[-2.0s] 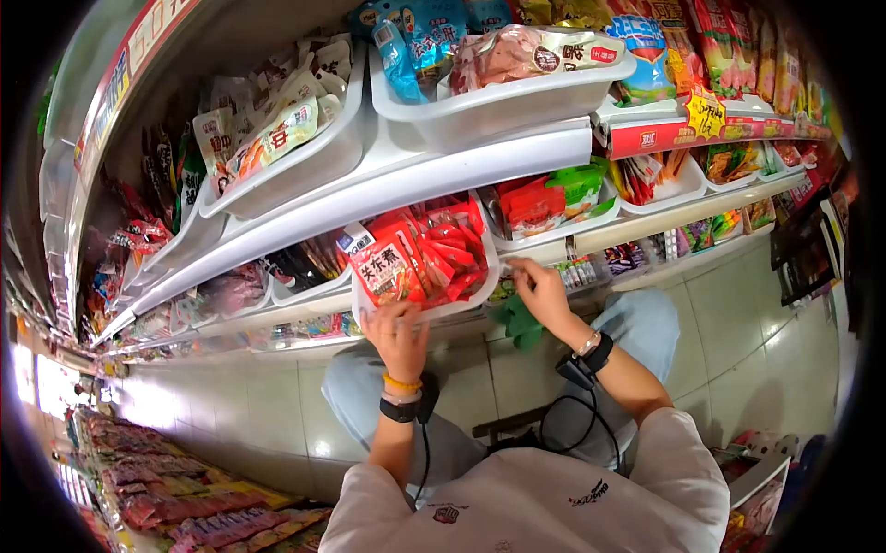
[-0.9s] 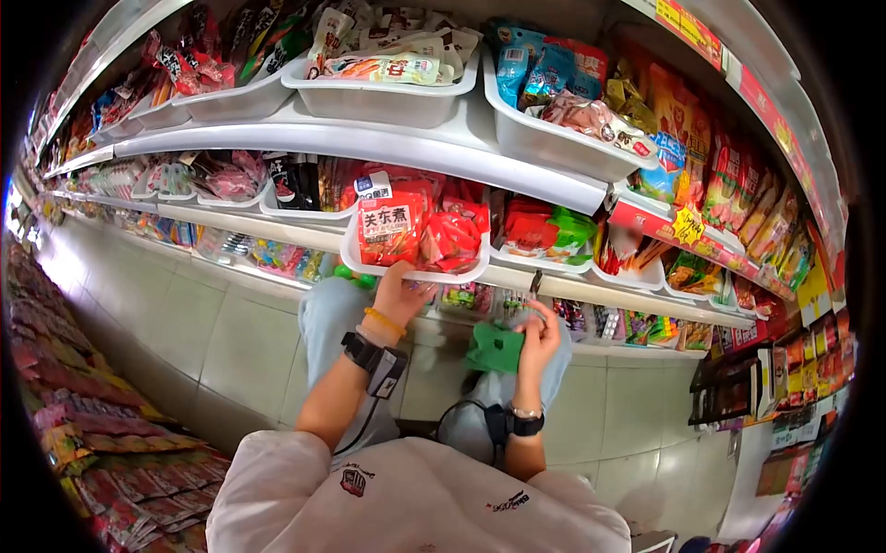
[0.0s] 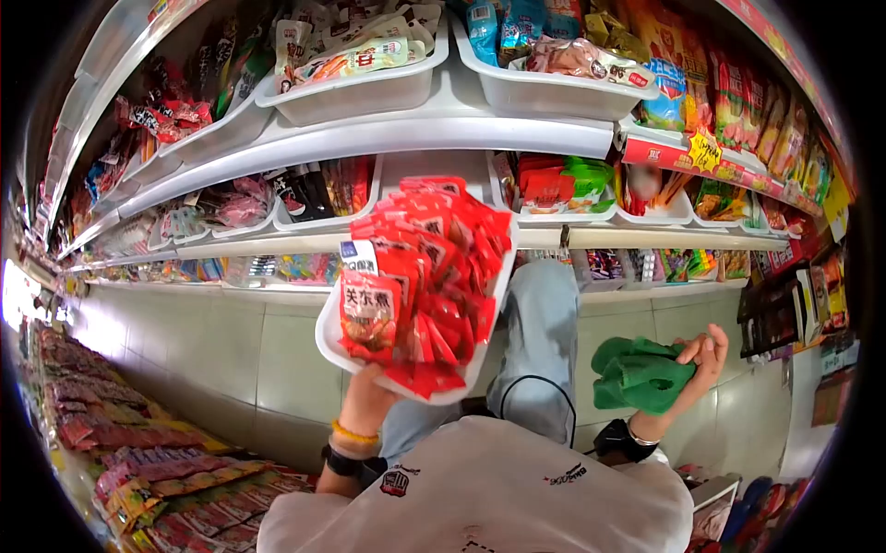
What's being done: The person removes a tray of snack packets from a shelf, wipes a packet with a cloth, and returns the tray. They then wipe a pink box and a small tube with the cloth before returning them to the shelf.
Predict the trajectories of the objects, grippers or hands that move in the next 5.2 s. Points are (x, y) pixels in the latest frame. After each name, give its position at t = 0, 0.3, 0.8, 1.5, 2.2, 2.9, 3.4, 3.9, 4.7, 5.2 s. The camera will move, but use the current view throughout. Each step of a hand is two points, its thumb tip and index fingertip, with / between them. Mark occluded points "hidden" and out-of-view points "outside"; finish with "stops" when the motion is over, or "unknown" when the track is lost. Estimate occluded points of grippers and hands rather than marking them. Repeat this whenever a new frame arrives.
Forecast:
white plastic tray of red snack packets: (419, 293) (426, 326) (486, 306) (485, 290) (487, 280) (486, 296) (481, 302) stops
green cloth: (640, 375) (633, 388) (642, 394) (634, 356) (619, 273) (601, 350) (602, 346) (655, 319) (468, 289) (531, 281)
red oden snack packet: (370, 312) (369, 343) (412, 295) (437, 256) (443, 249) (438, 261) (428, 268) (430, 266) (440, 293) (447, 313)
white and blue QQ snack packet: (360, 260) (367, 291) (443, 228) (483, 218) (486, 209) (482, 225) (475, 233) (468, 239) stops
left hand: (383, 362)/(398, 346) (369, 395)/(379, 376) (369, 365)/(387, 356) (391, 283)/(397, 267) (430, 346)/(435, 300) (403, 321)/(390, 277) (388, 323)/(374, 279) (449, 290)/(447, 244) (418, 325)/(425, 308) (381, 302)/(402, 289)
right hand: (711, 340)/(710, 325) (701, 348)/(698, 338) (705, 354)/(701, 345) (681, 318)/(674, 315) (645, 241)/(633, 231) (592, 313)/(579, 297) (586, 315)/(574, 291) (692, 303)/(685, 291) (433, 339)/(435, 288) (555, 273)/(556, 256)

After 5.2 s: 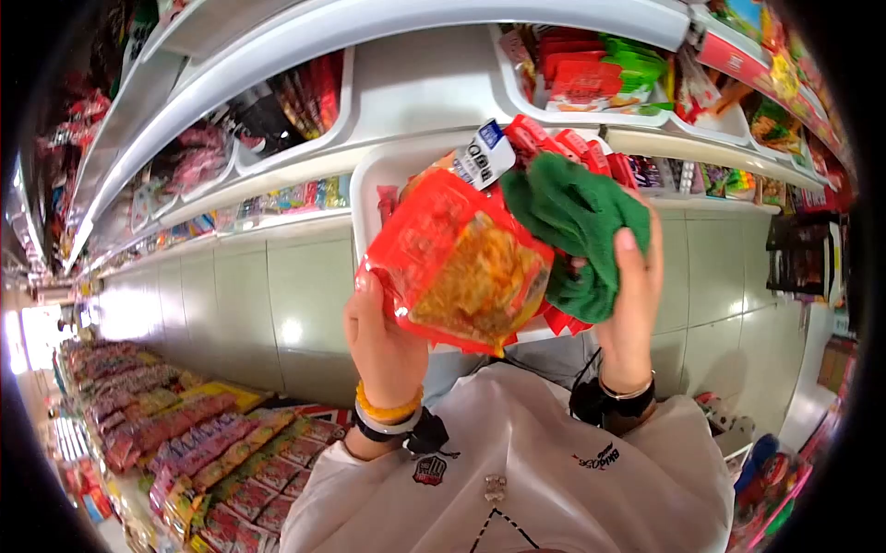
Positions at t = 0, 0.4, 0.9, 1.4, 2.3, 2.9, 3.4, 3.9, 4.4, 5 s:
green cloth: (579, 232) (568, 319) (568, 320) (601, 263) (708, 265) (712, 281) (617, 337) (596, 371) (642, 330) (681, 310)
red oden snack packet: (457, 265) (472, 269) (464, 270) (270, 267) (447, 185) hidden hidden (435, 220) stops
white and blue QQ snack packet: (473, 163) (473, 163) (473, 163) (473, 163) (473, 163) (494, 193) (519, 233) (579, 294) (308, 174) (378, 148)
left hand: (355, 282)/(384, 254) (361, 277)/(399, 248) (449, 289)/(420, 249) (246, 294)/(219, 268) (469, 266)/(477, 195) (467, 176)/(462, 166) (466, 213)/(483, 214) (571, 341)/(571, 264) (332, 196)/(294, 169) (388, 169)/(374, 144)
right hand: (619, 229)/(614, 192) (540, 322)/(544, 252) (532, 315)/(538, 268) (667, 264)/(655, 217) (761, 281)/(747, 249) (752, 286)/(741, 251) (603, 375)/(596, 269) (560, 351)/(552, 305) (678, 315)/(669, 292) (743, 294)/(720, 280)

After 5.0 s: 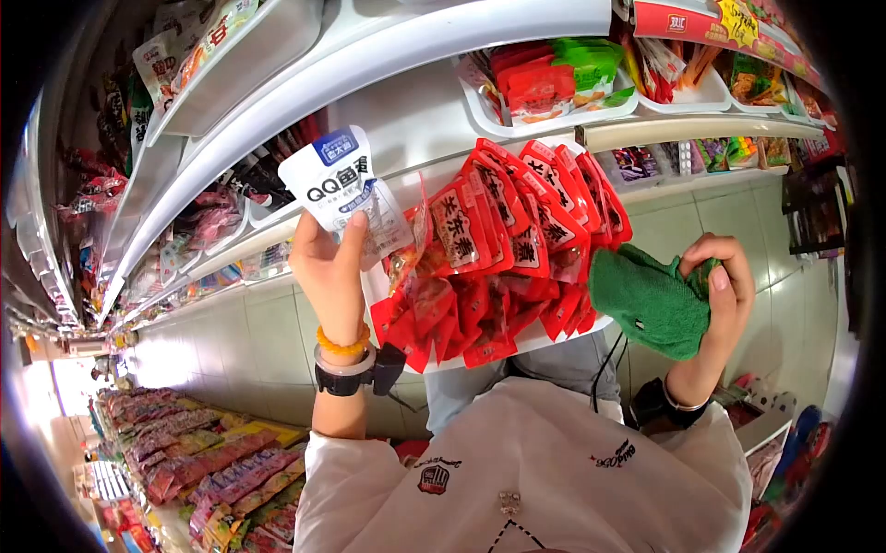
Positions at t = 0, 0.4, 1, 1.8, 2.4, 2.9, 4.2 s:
green cloth: (651, 299) (651, 297) (643, 307) (630, 323) (564, 376) (587, 357) (563, 354)
red oden snack packet: (413, 246) (413, 246) (413, 246) (413, 246) (413, 246) hidden (391, 224)
white and blue QQ snack packet: (346, 198) (350, 206) (362, 207) (377, 203) (458, 234) (478, 186) hidden
left hand: (357, 214)/(343, 195) (355, 211)/(345, 195) (363, 217)/(357, 202) (380, 229)/(358, 213) (443, 248)/(417, 206) (503, 269)/(490, 249) (331, 230)/(352, 196)

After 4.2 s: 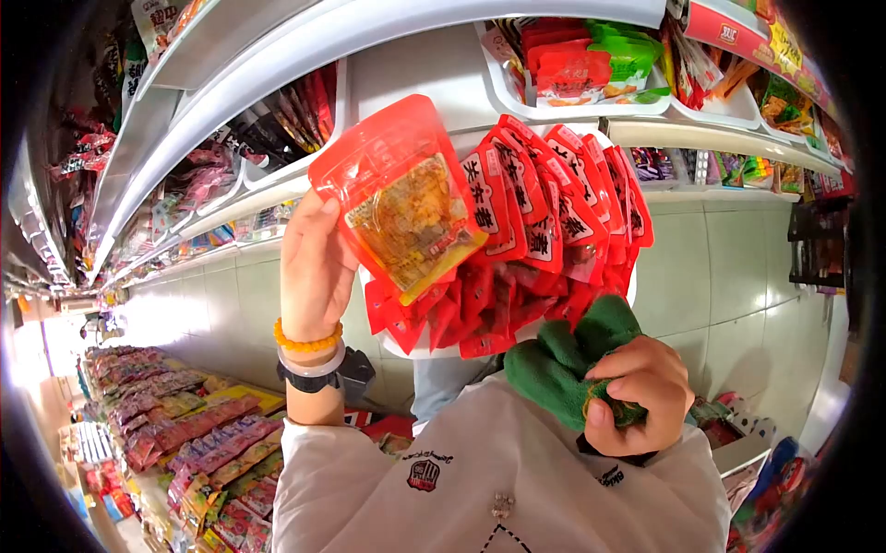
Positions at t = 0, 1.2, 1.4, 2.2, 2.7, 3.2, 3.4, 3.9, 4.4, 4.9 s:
green cloth: (574, 366) (630, 352) (571, 369) (585, 309) (568, 405) (540, 389) (557, 374) (543, 373) stops
red oden snack packet: (399, 200) (350, 194) (434, 232) (436, 250) stops
red oden snack packet: hidden hidden hidden (579, 221) (574, 322) (481, 254) (444, 246) (463, 265) (463, 268) (454, 266)
left hand: (327, 200)/(355, 164) (341, 232)/(343, 213) (428, 278)/(426, 269) (430, 350)/(451, 330) (533, 334)/(529, 270) (490, 361)/(474, 285) (458, 306)/(442, 262) (473, 335)/(459, 281) (472, 335)/(460, 284) (459, 320)/(443, 277)
right hand: (579, 397)/(605, 395) (606, 426)/(594, 439) (601, 415)/(606, 412) (590, 232)/(603, 218) (521, 383)/(533, 377) (570, 414)/(571, 347) (600, 378)/(602, 334) (558, 345)/(561, 319) (550, 346)/(553, 320) (552, 348)/(553, 322)

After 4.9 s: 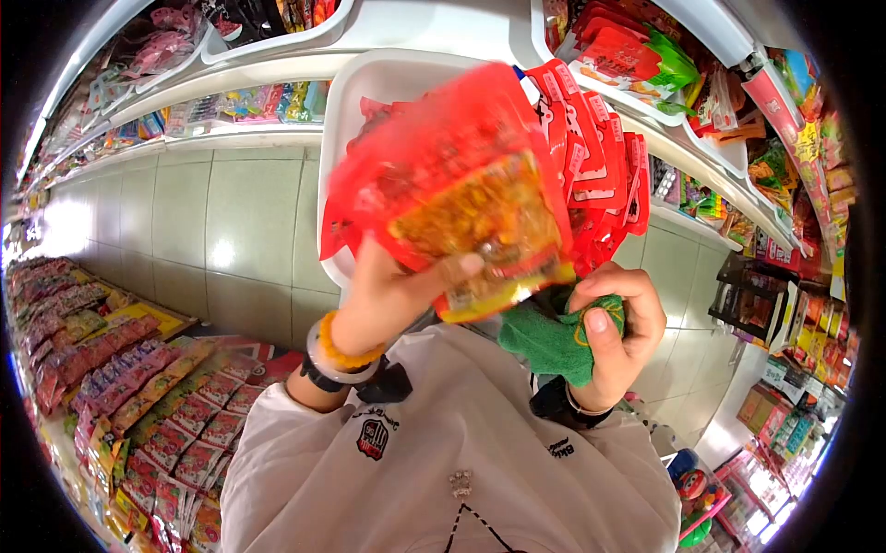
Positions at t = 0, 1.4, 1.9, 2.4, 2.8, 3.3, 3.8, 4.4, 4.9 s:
green cloth: (561, 336) (585, 320) (596, 361) (592, 359) (592, 355) (583, 355) (631, 351) (629, 325) (586, 322)
red oden snack packet: (454, 194) (434, 121) (434, 121) (434, 121) (434, 121) (434, 121) (434, 121) (434, 121) (428, 125)
small pink and red snack packet: hidden hidden (543, 317) (502, 319) (504, 318) (486, 322) (638, 371) (483, 269) (487, 262)
left hand: (470, 258)/(460, 201) (442, 254)/(448, 241) (514, 349)/(503, 228) (514, 328)/(496, 307) (515, 309)/(512, 316) (503, 310)/(484, 327) (297, 224)/(321, 221) (315, 179)/(325, 158) (352, 182)/(361, 139)
right hand: (584, 312)/(588, 284) (494, 273)/(515, 280) (600, 315)/(597, 306) (572, 337)/(570, 329) (573, 331)/(565, 312) (564, 328)/(552, 307) (672, 381)/(657, 366) (645, 293)/(648, 294) (595, 288)/(604, 289)

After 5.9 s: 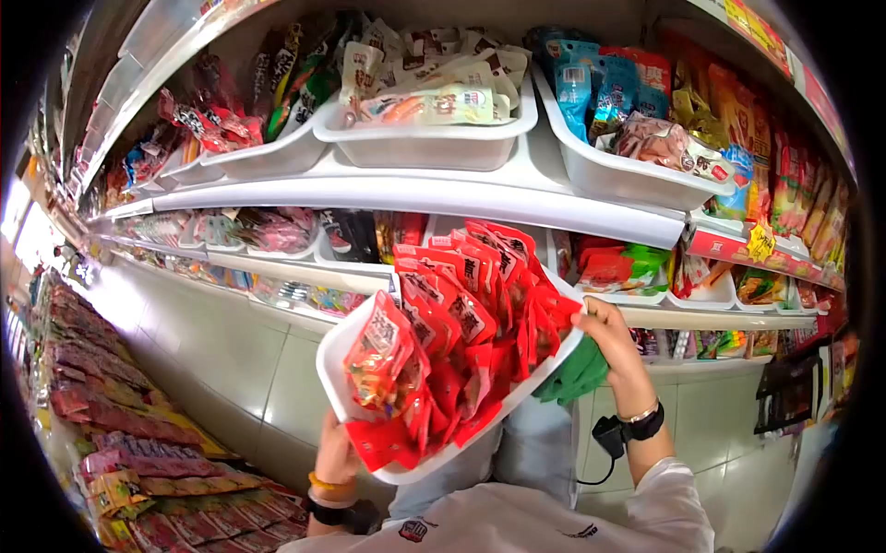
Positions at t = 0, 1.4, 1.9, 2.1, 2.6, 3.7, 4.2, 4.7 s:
white plastic tray of red snack packets: (454, 353) (459, 332) (471, 318) (476, 294) (491, 255) stops
green cloth: (573, 371) (597, 433) (600, 433) (602, 439) (628, 450) (632, 463) (637, 442) (529, 420)
white and blue QQ snack packet: (396, 288) (415, 282) (422, 269) (434, 243) hidden hidden hidden hidden
red oden snack packet: (385, 354) (421, 340) (434, 326) (445, 296) (465, 249) stops
left hand: (369, 420)/(368, 396) (442, 406)/(408, 388) (465, 383)/(428, 371) (481, 351)/(448, 340) (497, 301)/(485, 287) (490, 301)/(487, 284) (524, 372)/(535, 332) (493, 411)/(499, 392)
right hand: (574, 317)/(569, 318) (624, 401)/(619, 402) (622, 406)/(617, 407) (627, 410)/(622, 409) (657, 422)/(652, 420) (650, 437)/(645, 435) (641, 418)/(636, 412) (553, 436)/(579, 395)

